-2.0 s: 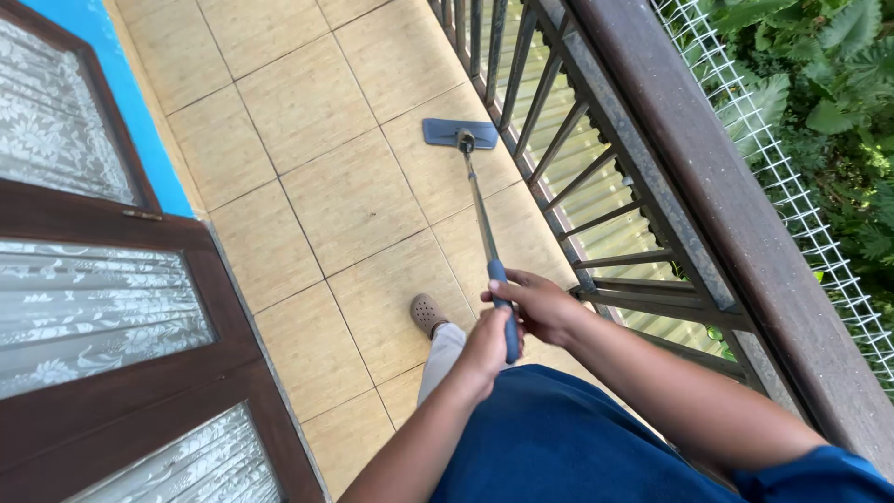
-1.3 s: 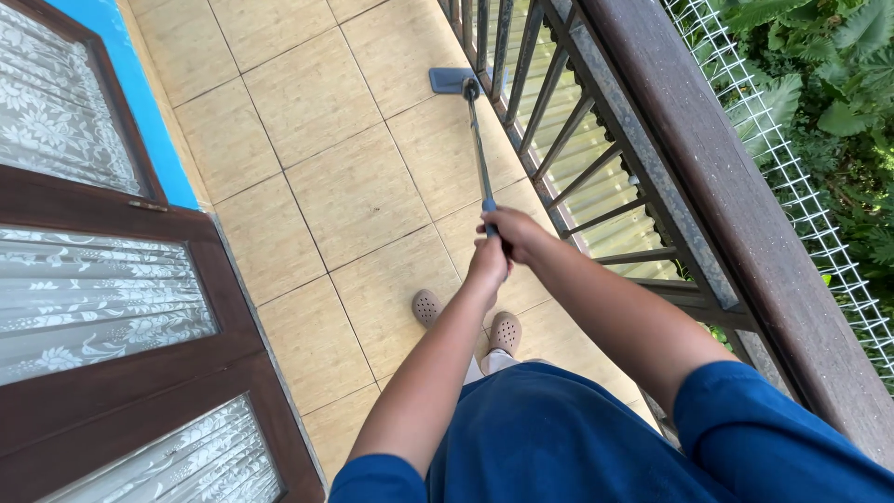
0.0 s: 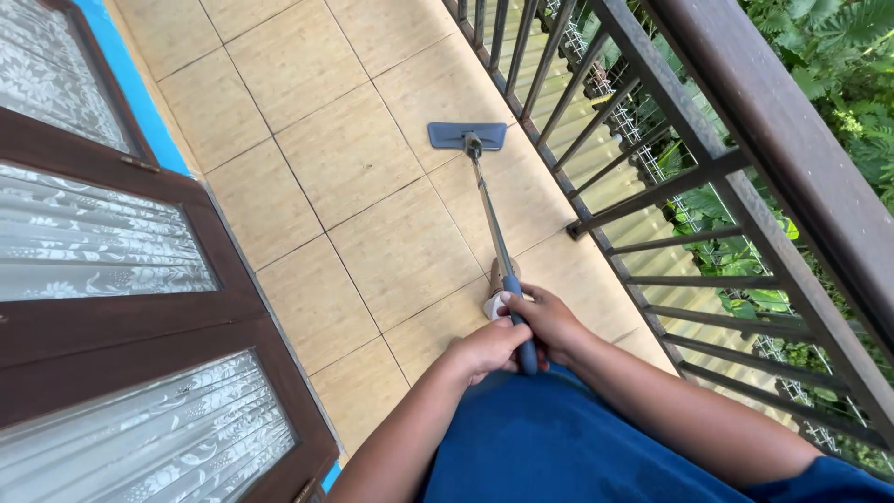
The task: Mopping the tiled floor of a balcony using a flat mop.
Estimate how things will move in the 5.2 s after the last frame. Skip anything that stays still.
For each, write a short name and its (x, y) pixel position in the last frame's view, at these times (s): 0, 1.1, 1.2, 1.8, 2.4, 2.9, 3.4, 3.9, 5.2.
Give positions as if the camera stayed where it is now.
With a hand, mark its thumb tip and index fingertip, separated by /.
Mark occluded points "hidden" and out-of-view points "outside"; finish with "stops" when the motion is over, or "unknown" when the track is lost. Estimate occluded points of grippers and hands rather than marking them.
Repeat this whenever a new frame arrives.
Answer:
blue flat mop with metal handle: (493, 224) (483, 88) (483, 84) (480, 214) (463, 219) (451, 122) (470, 165) (507, 259) (484, 294)
left hand: (539, 331)/(542, 332) (503, 143)/(508, 162) (499, 138)/(509, 156) (538, 278)/(545, 290) (515, 279)/(532, 297) (498, 147)/(504, 157) (530, 203)/(550, 212) (638, 312)/(632, 312) (588, 370)/(598, 385)
right hand: (498, 294)/(511, 287) (481, 121)/(487, 132) (482, 115)/(487, 125) (502, 259)/(506, 255) (484, 263)/(491, 259) (470, 143)/(475, 153) (497, 201)/(499, 198) (579, 301)/(566, 285) (532, 355)/(526, 310)

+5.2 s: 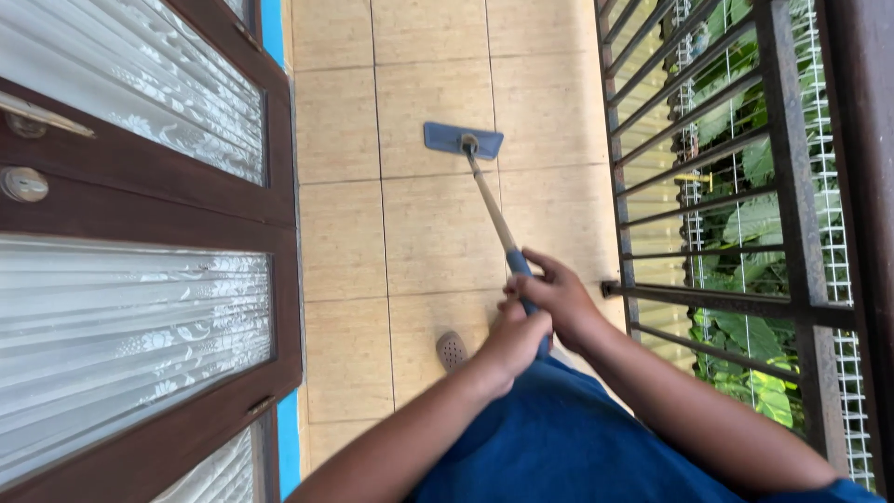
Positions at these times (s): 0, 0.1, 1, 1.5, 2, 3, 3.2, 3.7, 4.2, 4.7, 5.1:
blue flat mop with metal handle: (494, 212) (495, 202) (471, 88) (488, 195) (484, 185) (476, 225) (484, 266) (489, 283) (470, 189) (472, 211) (497, 299)
left hand: (551, 324)/(553, 341) (546, 301)/(547, 314) (505, 141)/(514, 156) (528, 268)/(536, 283) (510, 265)/(520, 289) (507, 309)/(518, 322) (523, 363)/(529, 370) (522, 373)/(536, 398) (489, 231)/(508, 250) (487, 261)/(506, 295) (492, 386)/(503, 421)
right hand: (508, 282)/(521, 254) (504, 260)/(518, 236) (467, 121)/(475, 127) (503, 251)/(511, 242) (483, 254)/(498, 236) (483, 294)/(491, 286) (494, 344)/(506, 327) (495, 355)/(510, 327) (466, 238)/(475, 233) (470, 247)/(471, 266) (478, 370)/(486, 359)

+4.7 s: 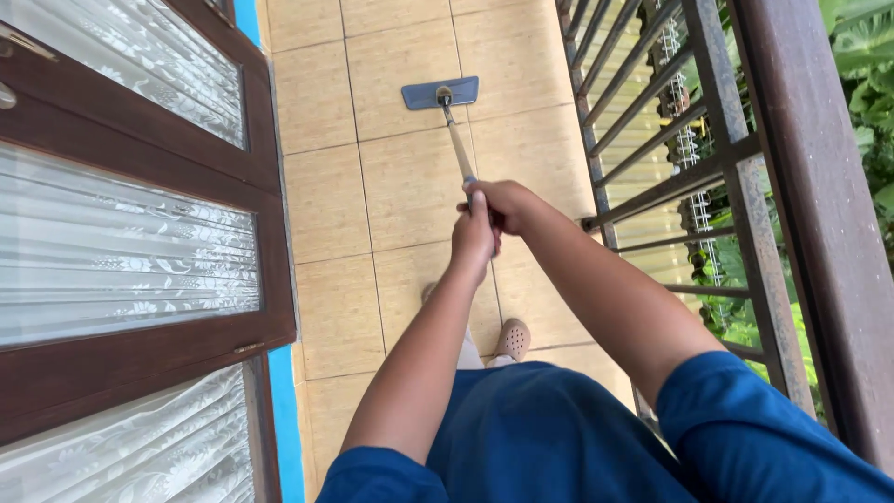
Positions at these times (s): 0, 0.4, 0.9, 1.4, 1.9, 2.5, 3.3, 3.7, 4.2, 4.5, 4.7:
blue flat mop with metal handle: (460, 148) (491, 228) (514, 139) (519, 78) (499, 149) (504, 173) (564, 74) (526, 133) (537, 142) (560, 91) (565, 78)
left hand: (478, 195)/(500, 227) (493, 311)/(506, 344) (505, 194)/(516, 239) (518, 122)/(528, 147) (485, 221)/(489, 250) (481, 247)/(479, 281) (540, 130)/(548, 156) (516, 217)/(510, 235) (507, 223)/(498, 245) (531, 154)/(530, 177) (539, 133)/(540, 156)
right hand: (461, 186)/(464, 208) (476, 293)/(486, 290) (497, 182)/(496, 187) (507, 107)/(508, 120) (478, 201)/(492, 211) (475, 219)/(489, 230) (545, 108)/(543, 118) (498, 178)/(490, 195) (502, 196)/(495, 205) (528, 136)/(520, 148) (537, 111)/(533, 125)

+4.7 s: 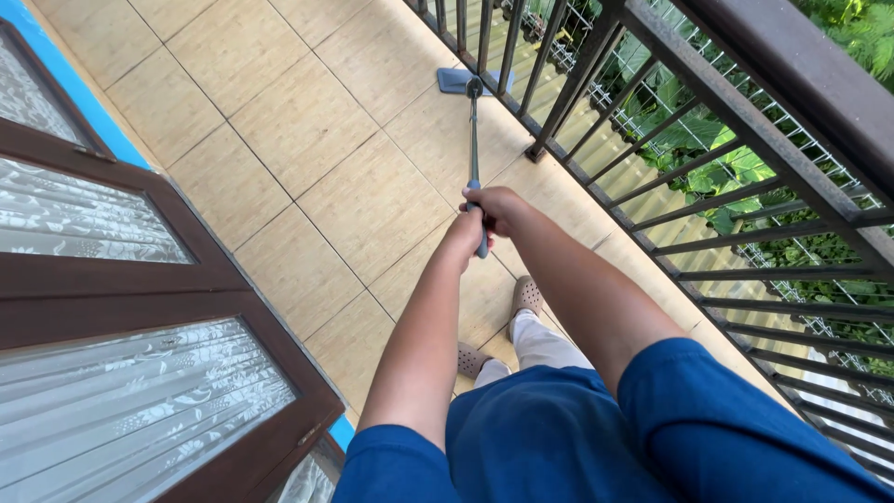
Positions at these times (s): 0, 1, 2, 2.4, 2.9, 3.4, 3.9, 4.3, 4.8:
blue flat mop with metal handle: (474, 145) (508, 300) (531, 160) (592, 236) (586, 286) (513, 225) (592, 305) (554, 283) (453, 201)
left hand: (481, 209)/(494, 225) (520, 391)/(534, 412) (580, 228)/(582, 239) (675, 321)/(665, 321) (711, 366)/(718, 374) (597, 279)/(611, 286) (716, 372)/(718, 357) (677, 344)/(687, 355) (507, 226)/(526, 232)
right hand: (466, 183)/(468, 194) (499, 377)/(500, 368) (548, 219)/(549, 226) (634, 318)/(627, 307) (657, 362)/(645, 345) (551, 282)/(551, 253) (666, 362)/(646, 353) (622, 342)/(602, 317) (473, 222)/(473, 218)

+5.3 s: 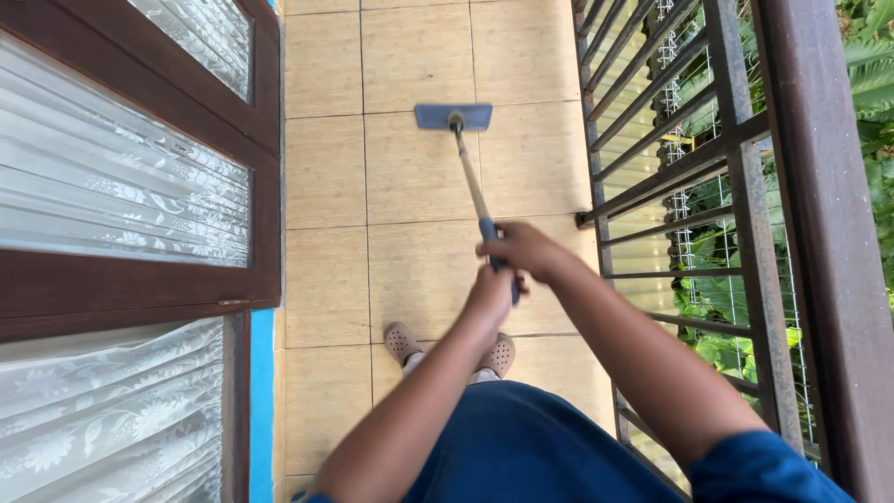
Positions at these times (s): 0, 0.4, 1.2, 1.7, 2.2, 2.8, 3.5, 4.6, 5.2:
blue flat mop with metal handle: (474, 186) (459, 269) (430, 168) (427, 175) (435, 291) (434, 277) (417, 202) (409, 249) (365, 163)
left hand: (513, 265)/(524, 271) (517, 381)/(522, 375) (471, 234)/(483, 241) (477, 241)/(491, 245) (497, 380)/(496, 381) (490, 360)/(482, 353) (459, 270)/(471, 272) (468, 326)/(466, 326) (405, 211)/(415, 210)
right hand: (468, 258)/(483, 236) (480, 356)/(483, 321) (439, 221)/(453, 200) (436, 227)/(452, 204) (438, 372)/(460, 326) (446, 347)/(461, 307) (426, 272)/(445, 243) (433, 322)/(443, 287) (366, 214)/(386, 190)

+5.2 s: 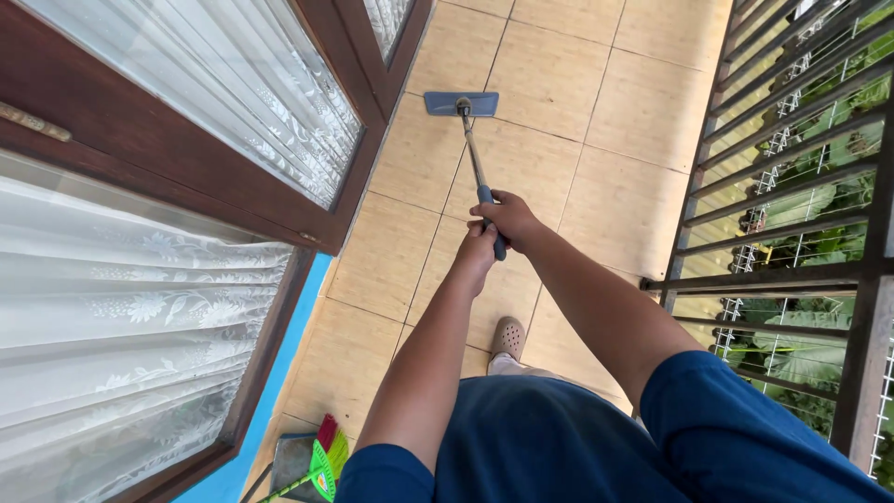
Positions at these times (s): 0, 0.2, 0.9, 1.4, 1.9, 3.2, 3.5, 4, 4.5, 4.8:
blue flat mop with metal handle: (475, 161) (474, 164) (486, 278) (450, 203) (412, 145) (412, 250) (409, 188) (415, 205) (451, 336) (458, 317)
left hand: (492, 223)/(500, 223) (497, 227)/(500, 227) (563, 389)/(547, 366) (480, 300)/(474, 289) (428, 205)/(430, 198) (426, 345)/(437, 339) (414, 257)/(428, 253) (429, 267)/(455, 283) (473, 461)/(490, 446) (470, 439)/(480, 446)
right hand: (460, 215)/(482, 195) (468, 219)/(487, 201) (509, 356)/(519, 318) (453, 267)/(468, 246) (399, 184)/(422, 170) (410, 322)/(437, 295) (406, 237)/(430, 214) (411, 255)/(433, 234) (455, 435)/(475, 394) (458, 403)/(478, 369)

